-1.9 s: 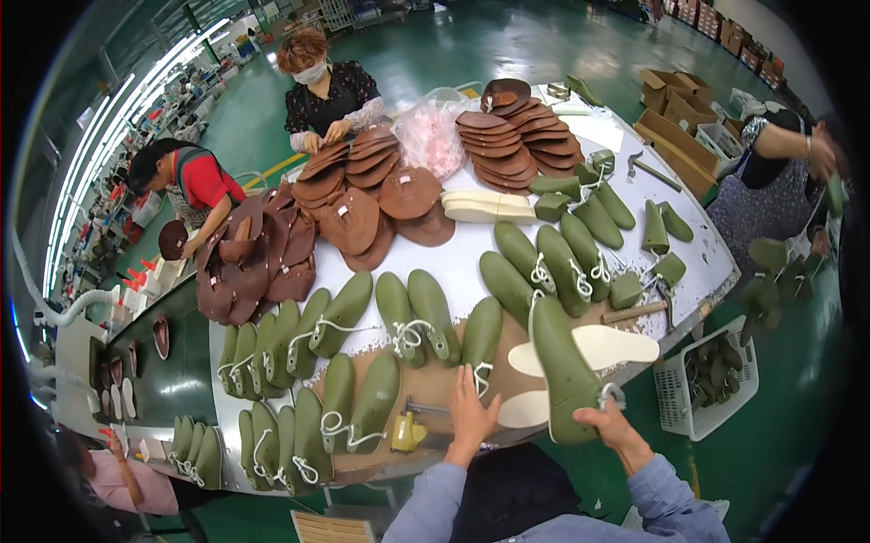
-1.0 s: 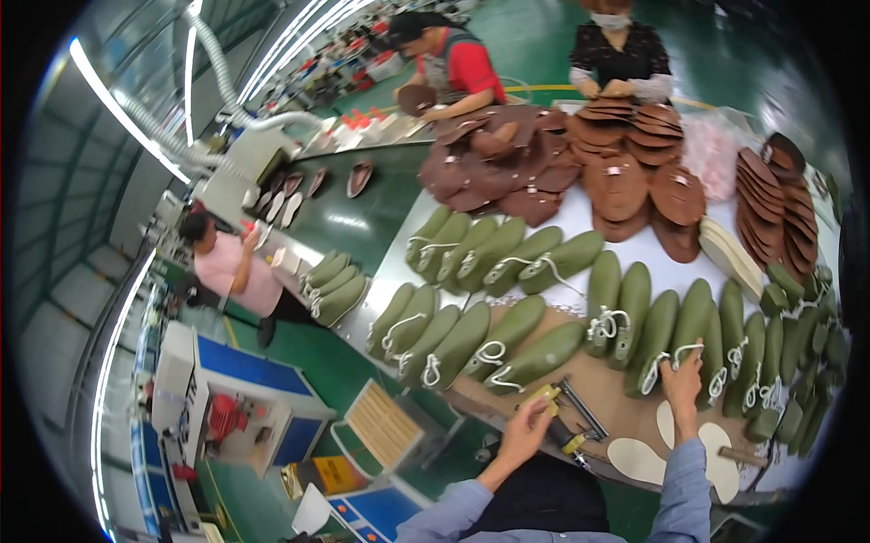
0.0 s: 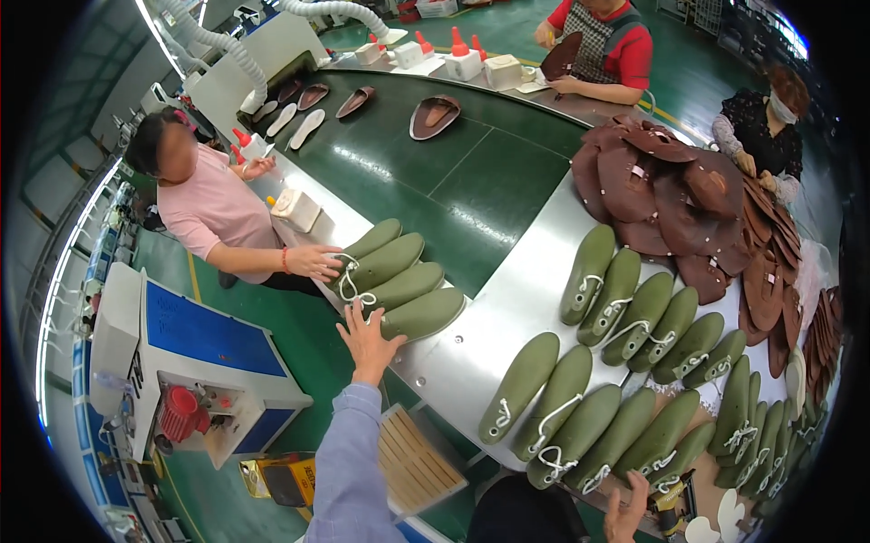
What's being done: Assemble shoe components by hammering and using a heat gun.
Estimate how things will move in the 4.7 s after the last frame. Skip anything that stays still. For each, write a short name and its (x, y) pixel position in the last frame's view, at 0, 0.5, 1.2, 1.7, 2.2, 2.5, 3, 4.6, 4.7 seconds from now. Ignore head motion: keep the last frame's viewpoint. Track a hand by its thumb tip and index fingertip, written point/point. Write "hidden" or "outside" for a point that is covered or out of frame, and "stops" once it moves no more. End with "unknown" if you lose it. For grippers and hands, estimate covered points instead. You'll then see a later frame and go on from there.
green shoe last: (519, 387) (519, 387) (519, 387) (525, 368) (414, 301) (427, 296) stops
green shoe last: (553, 400) (553, 400) (553, 400) (557, 395) (437, 311) (444, 307) stops
green shoe last: (575, 434) (575, 434) (575, 434) (575, 434) (575, 434) (543, 402) (487, 338) (473, 330) (473, 330)
green shoe last: (610, 440) (610, 440) (610, 440) (620, 435) (615, 433) (569, 406) (512, 362) (510, 351) (510, 351)
green shoe last: (657, 434) (657, 434) (657, 434) (657, 434) (657, 434) (657, 434) (657, 434) (551, 374) (550, 373)
green shoe last: (682, 456) (682, 456) (682, 456) (682, 456) (682, 456) (682, 456) (693, 453) (564, 394) (564, 393)
green shoe last: (688, 348) (688, 348) (688, 348) (688, 348) (688, 348) (688, 348) (688, 348) (648, 385) (639, 390)
green shoe last: (715, 358) (715, 358) (715, 358) (715, 358) (715, 358) (715, 358) (715, 358) (676, 391) (666, 398)
left hand: (400, 339)/(379, 310) (395, 328)/(375, 304) (506, 397)/(479, 358) (529, 433)/(511, 407) (435, 333)/(403, 312) (532, 443)/(511, 408) (488, 379)/(470, 349) (526, 408)/(523, 380) (525, 406)/(520, 378)
right hand: (614, 490)/(629, 471) (579, 458)/(592, 441) (572, 455)/(575, 444) (579, 467)/(614, 450) (566, 465)/(613, 444) (514, 455)/(559, 426) (660, 459)/(685, 455) (640, 386)/(656, 387) (619, 398)/(636, 397)

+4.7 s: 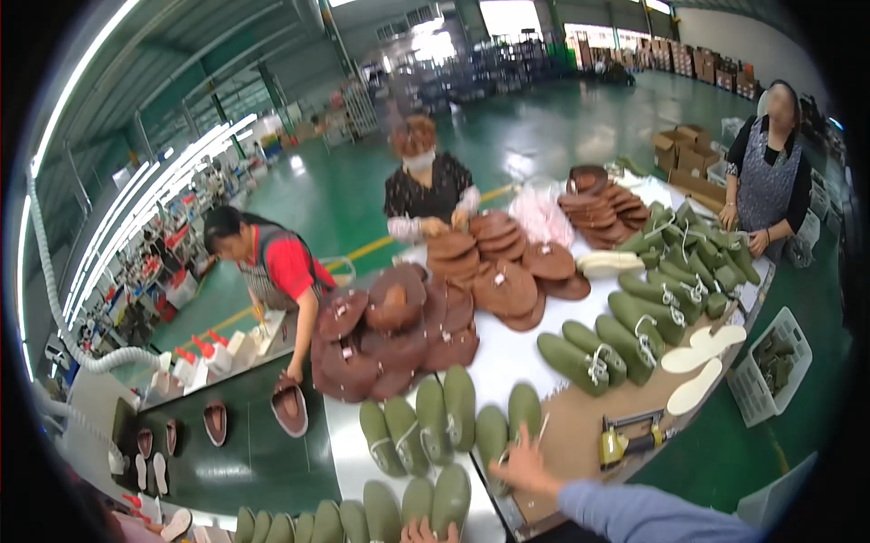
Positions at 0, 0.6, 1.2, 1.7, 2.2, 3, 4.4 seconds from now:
green shoe last: (625, 349) (625, 349) (625, 349) (577, 372) (563, 384) stops
green shoe last: (571, 364) (567, 349) (503, 398) stops
green shoe last: (595, 352) (589, 337) (530, 386) stops
green shoe last: (492, 445) (472, 470) (469, 489) stops
green shoe last: (525, 419) (504, 458) (503, 470) stops
green shoe last: (638, 324) (638, 324) (638, 324) (586, 338) (574, 351) stops
green shoe last: (652, 315) (652, 315) (652, 315) (652, 315) (652, 315) (652, 315) (651, 514)
white insole: (695, 387) (695, 387) (695, 387) (695, 387) (689, 390) (616, 486) (651, 498)
left hand: (448, 527)/(421, 520) (509, 502)/(483, 489) (549, 508)/(526, 493) (585, 515)/(561, 506) (610, 503)/(597, 487) (604, 491)/(599, 483) (666, 523)/(594, 522)
right hand: (490, 462)/(508, 444) (575, 380)/(587, 357) (576, 382)/(578, 357) (582, 364)/(588, 347) (703, 398)/(691, 379) (671, 340)/(675, 325) (678, 492)/(639, 479)

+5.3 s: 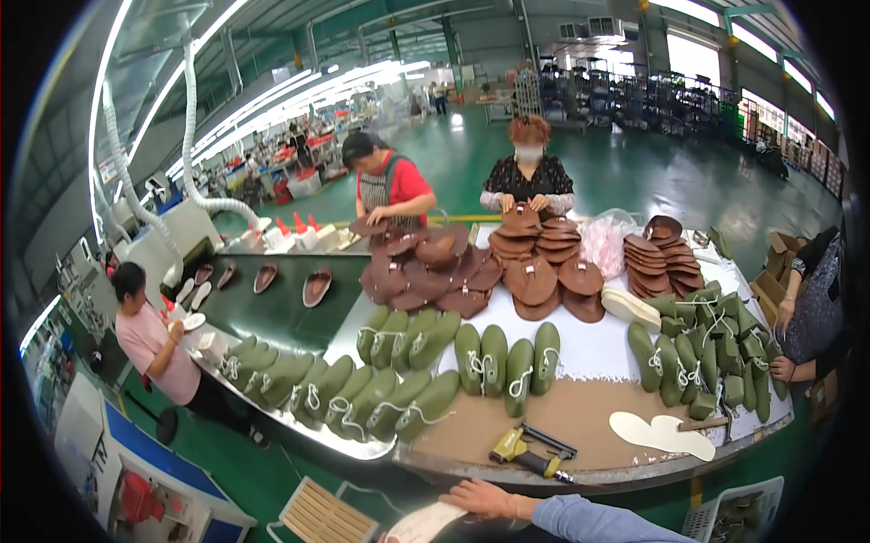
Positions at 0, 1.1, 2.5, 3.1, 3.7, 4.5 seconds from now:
left hand: (392, 540)/(385, 533) outside (401, 526)/(396, 517) (396, 499)/(391, 489) (392, 499)/(388, 488) (387, 500)/(384, 489)
right hand: (468, 512)/(441, 496) (439, 526)/(422, 511) (467, 525)/(454, 493) (471, 519)/(462, 492) (469, 520)/(456, 495) (458, 524)/(447, 498)

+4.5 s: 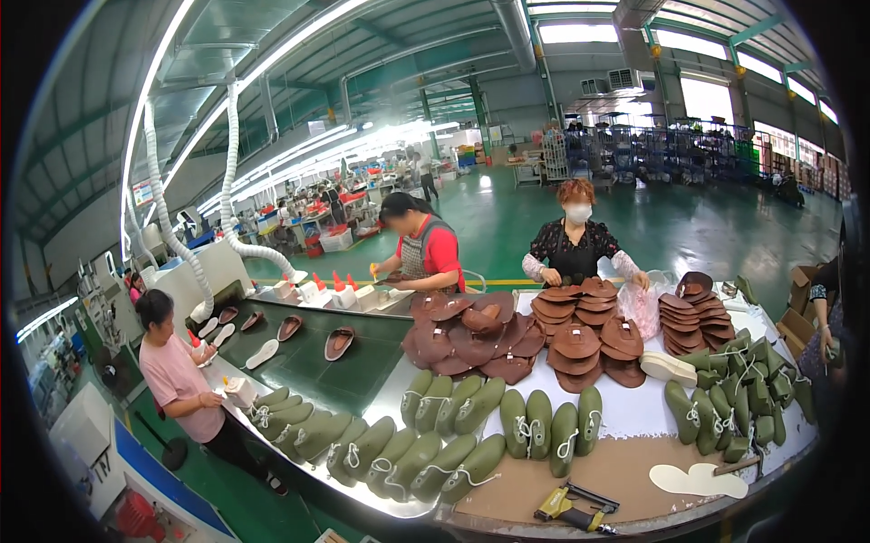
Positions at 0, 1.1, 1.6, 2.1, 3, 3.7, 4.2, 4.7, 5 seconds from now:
yellow and black staple gun: (571, 508) (571, 508) (571, 508) (571, 508) (586, 530) outside outside outside outside
right hand: outside outside outside outside (589, 540)/(583, 541) outside outside outside outside

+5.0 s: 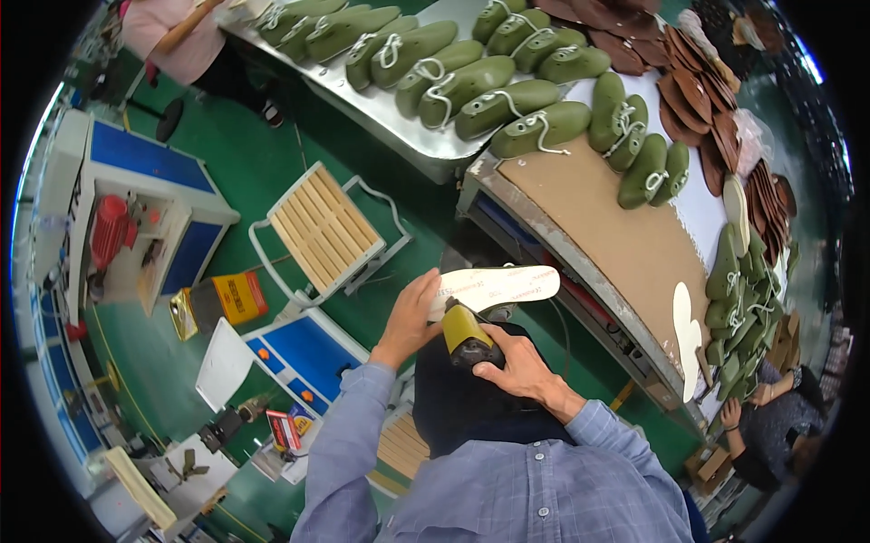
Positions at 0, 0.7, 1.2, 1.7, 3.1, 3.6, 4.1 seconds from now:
green shoe last: (489, 296) (481, 299) (517, 163) (567, 179) stops
green shoe last: (722, 263) (722, 263) (722, 263) (722, 263) (706, 254) (694, 263) (481, 276)
yellow and black staple gun: (468, 338) (616, 266) stops
white insole: (682, 319) (682, 319) (682, 319) (671, 316) (689, 376) (709, 267) (481, 264)
left hand: (443, 321)/(439, 276) (511, 304)/(529, 249) (527, 188)/(493, 162) (570, 230)/(568, 199) (696, 257)/(690, 245) (652, 295)/(640, 259) (435, 244)/(414, 227)
right hand: (472, 370)/(479, 326) (602, 284)/(623, 261) (649, 322)/(666, 311) (660, 346)/(670, 339) (662, 390)/(665, 382) (654, 312)/(681, 286) (520, 299)/(521, 252)

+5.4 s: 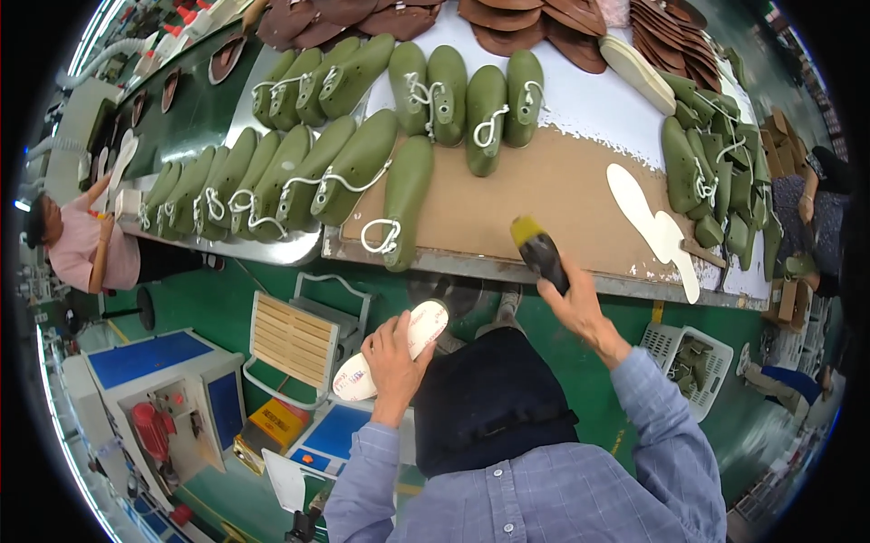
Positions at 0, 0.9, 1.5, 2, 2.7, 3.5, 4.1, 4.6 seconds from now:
green shoe last: (394, 358) (400, 359) (394, 339) (391, 338) (417, 297) (458, 198) (453, 191) (453, 191)
green shoe last: (680, 164) (680, 164) (680, 164) (680, 164) (680, 164) (680, 164) (674, 159) (602, 191)
yellow and black staple gun: (540, 254) (461, 351) (412, 390) (406, 389) (595, 221) (590, 235) stops
white insole: (390, 350) (397, 351) (404, 345) (402, 344) (392, 311) hidden hidden hidden
white insole: (635, 206) (635, 206) (635, 206) (635, 206) (635, 206) (629, 212) (514, 242) (524, 223)
left hand: (431, 344)/(406, 314) (438, 341)/(414, 308) (395, 381)/(352, 355) (395, 379)/(349, 354) (438, 323)/(371, 275) (440, 241)/(412, 223) (494, 240)/(493, 222) (504, 215)/(498, 202)
right hand: (542, 286)/(542, 256) (470, 377)/(468, 345) (426, 411)/(414, 379) (425, 408)/(415, 376) (591, 250)/(597, 214) (631, 258)/(649, 236) (668, 175)/(685, 173) (615, 234)/(612, 210)

